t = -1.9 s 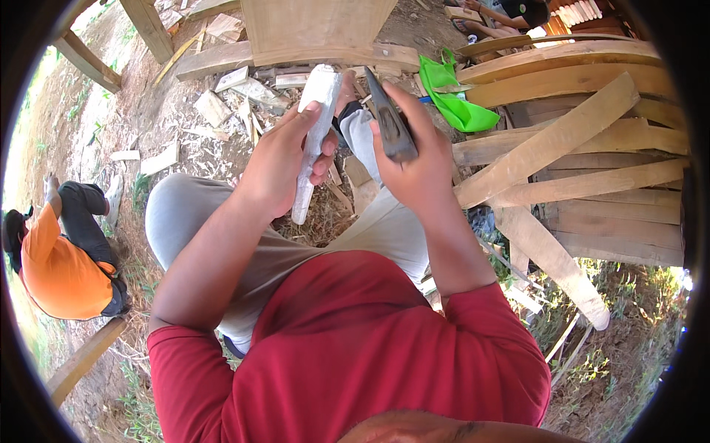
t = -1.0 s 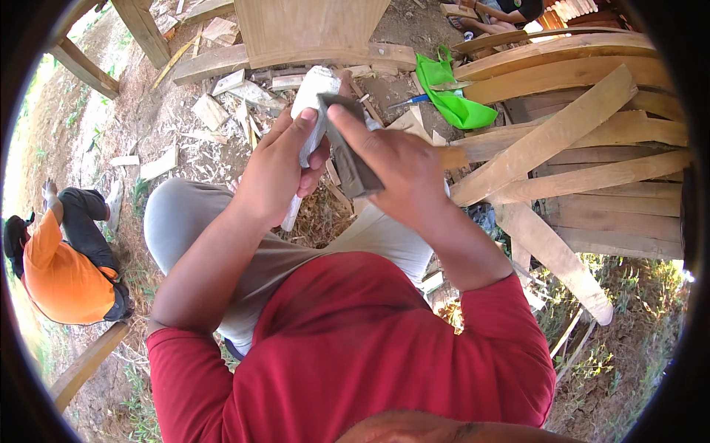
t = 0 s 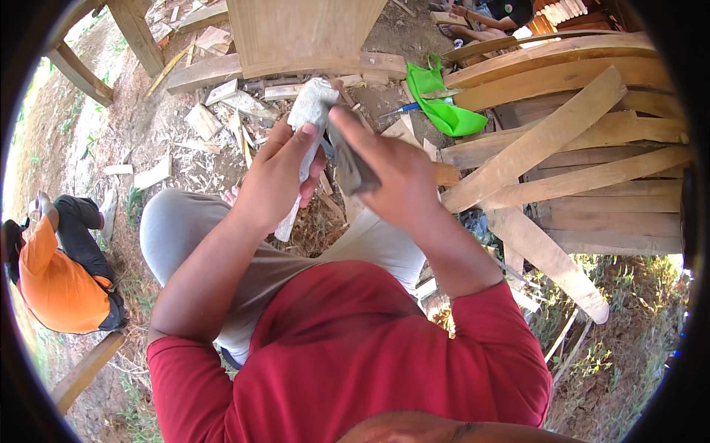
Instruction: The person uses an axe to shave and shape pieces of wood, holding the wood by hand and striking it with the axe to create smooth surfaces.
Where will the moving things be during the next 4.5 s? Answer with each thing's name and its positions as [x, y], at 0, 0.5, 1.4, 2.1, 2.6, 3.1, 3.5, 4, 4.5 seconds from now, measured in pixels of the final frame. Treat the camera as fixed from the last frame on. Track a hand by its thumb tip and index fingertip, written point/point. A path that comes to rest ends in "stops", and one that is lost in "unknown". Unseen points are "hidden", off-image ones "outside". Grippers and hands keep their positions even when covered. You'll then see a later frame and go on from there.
axe with wooden handle: [372, 168] [365, 176] [400, 221] [369, 217] [363, 215] stops
pale tapered carved wood piece: [305, 146] [302, 153] [346, 157] [313, 146] [295, 141] [298, 167] [283, 175] [270, 179] [273, 180]
left hand: [312, 124]/[318, 140] [306, 131]/[314, 143] [341, 173]/[327, 162] [303, 188]/[305, 182] [286, 157]/[277, 148] [288, 176]/[279, 164] [275, 186]/[268, 173] [262, 190]/[252, 182] [264, 192]/[254, 185]
right hand: [348, 175]/[332, 119] [343, 183]/[325, 127] [361, 218]/[358, 214] [343, 228]/[343, 226] [339, 230]/[339, 226] [335, 233]/[336, 228] stops

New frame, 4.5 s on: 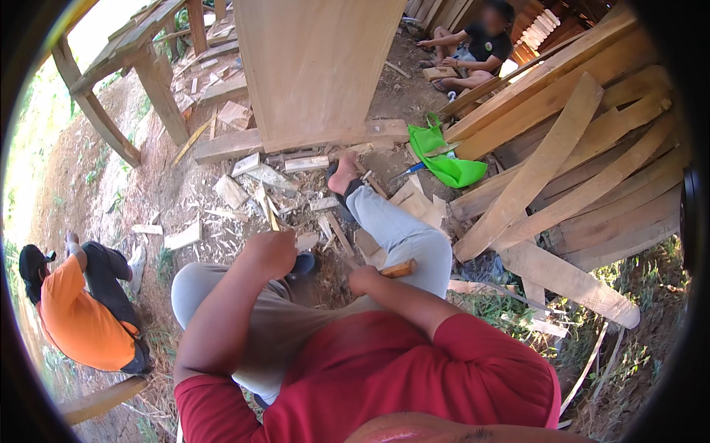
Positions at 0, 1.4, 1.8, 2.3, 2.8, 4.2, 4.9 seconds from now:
axe with wooden handle: [379, 272] [380, 273] [380, 272] [379, 272] [379, 272] [380, 272] [363, 203]
pale tapered carved wood piece: [302, 241] [300, 240] [298, 240] [297, 240] [297, 240] [299, 240] [283, 190]
left hand: [295, 251]/[285, 245] [293, 248]/[283, 243] [290, 248]/[280, 244] [288, 248]/[279, 244] [289, 248]/[279, 244] [290, 249]/[281, 243] [280, 199]/[270, 199]
right hand: [357, 290]/[358, 286] [357, 290]/[359, 286] [356, 291]/[359, 286] [359, 289]/[358, 286] [357, 292]/[359, 286] [358, 289]/[359, 286] [355, 214]/[365, 212]

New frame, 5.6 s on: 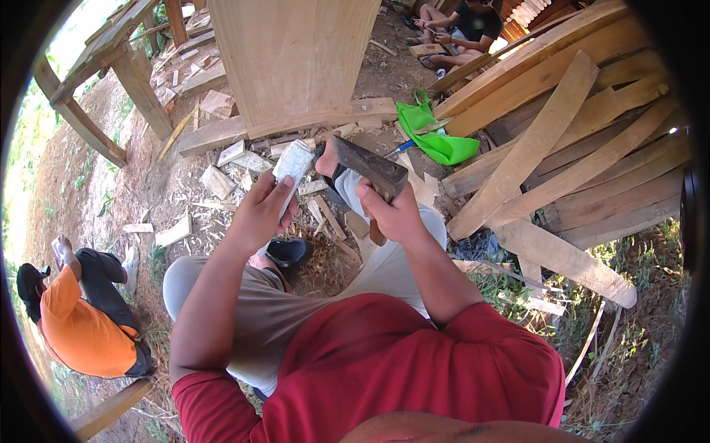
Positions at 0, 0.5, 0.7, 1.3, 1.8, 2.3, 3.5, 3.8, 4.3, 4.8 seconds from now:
axe with wooden handle: [377, 186] [373, 190] [368, 193] [368, 193] [356, 199] [355, 200] [333, 197] [358, 239] [351, 258] [342, 248]
pale tapered carved wood piece: [287, 179] [283, 179] [283, 181] [284, 183] [280, 187] hidden [289, 206] [266, 214] [273, 224] hidden
right hand: [358, 187]/[361, 191] [354, 201]/[356, 203] [349, 206]/[353, 210] [351, 204]/[355, 209] [340, 212]/[348, 215] [340, 212]/[349, 217] [331, 207]/[326, 174] [338, 227]/[338, 218] [336, 255]/[338, 255] [334, 248]/[337, 247]

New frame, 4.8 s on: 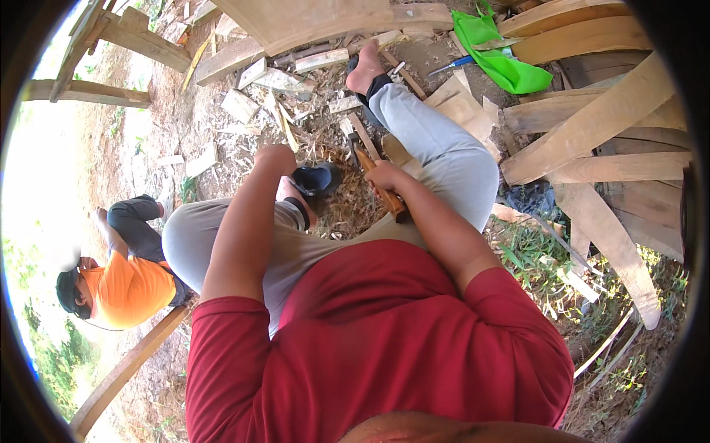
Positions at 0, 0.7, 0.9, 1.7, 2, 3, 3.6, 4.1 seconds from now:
axe with wooden handle: [375, 177] [384, 182] [378, 178] [284, 65] [306, 83] [303, 86] [319, 81] [308, 93]
left hand: [285, 166]/[284, 164] [280, 155]/[285, 150] [268, 184]/[269, 182] [260, 231]/[258, 228] [264, 239]/[264, 233] [264, 245]/[266, 237] [260, 234]/[255, 235] [250, 220]/[245, 223]
right hand: [365, 177]/[369, 176] [372, 181]/[376, 177] [366, 177]/[369, 174] [289, 81]/[299, 84] [304, 94]/[311, 98] [304, 88]/[311, 92] [319, 100]/[330, 89] [317, 114]/[325, 94]

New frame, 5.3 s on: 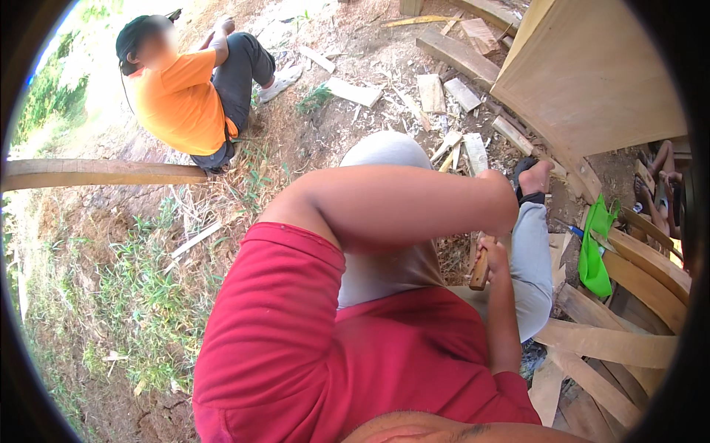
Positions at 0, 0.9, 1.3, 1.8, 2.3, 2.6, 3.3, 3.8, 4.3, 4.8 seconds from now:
axe with wooden handle: [483, 257] [492, 251] [491, 255] [487, 247] [490, 240] [486, 243] [497, 240] [508, 225] [507, 224] [502, 229]
left hand: [486, 230]/[490, 222] [473, 183]/[474, 177] [475, 187]/[475, 183] [474, 170]/[471, 165] [471, 171]/[470, 169] [475, 176]/[473, 174] [494, 184]/[493, 180] stops
right hand: [485, 239]/[485, 242] [489, 247]/[485, 254] [490, 254]/[486, 260] [480, 249]/[480, 250] [482, 244]/[483, 246] [480, 249]/[480, 249] [494, 239]/[493, 237] [504, 222]/[502, 224] [500, 221]/[499, 222] [498, 225]/[496, 225]

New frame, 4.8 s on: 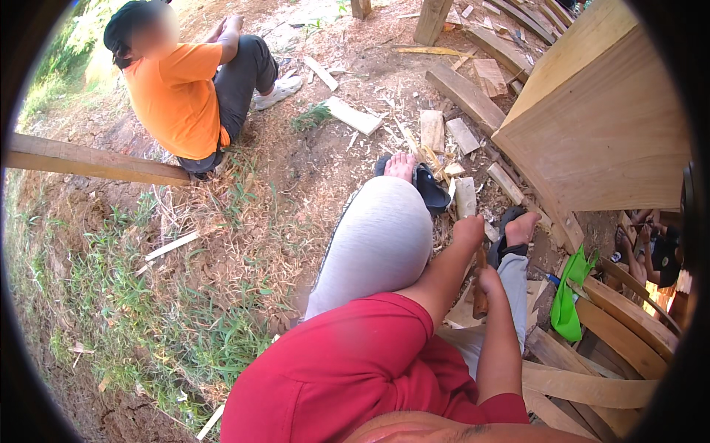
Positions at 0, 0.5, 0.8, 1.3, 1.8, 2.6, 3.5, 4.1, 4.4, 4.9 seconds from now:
axe with wooden handle: [480, 272] [481, 274] [479, 277] [480, 276] [479, 275] [476, 274] [473, 268] [468, 262] stops
left hand: [478, 227]/[477, 225] [479, 228]/[477, 224] [479, 228]/[477, 224] [478, 228]/[478, 224] [478, 226]/[476, 223] [476, 226]/[475, 221] [469, 223]/[466, 219] [467, 219]/[464, 212] stops
right hand: [476, 269]/[475, 268] [477, 272]/[475, 268] [474, 272]/[474, 269] [475, 273]/[475, 269] [474, 272]/[474, 268] [473, 271]/[472, 270] [464, 270]/[465, 269] [460, 277]/[463, 274] stops

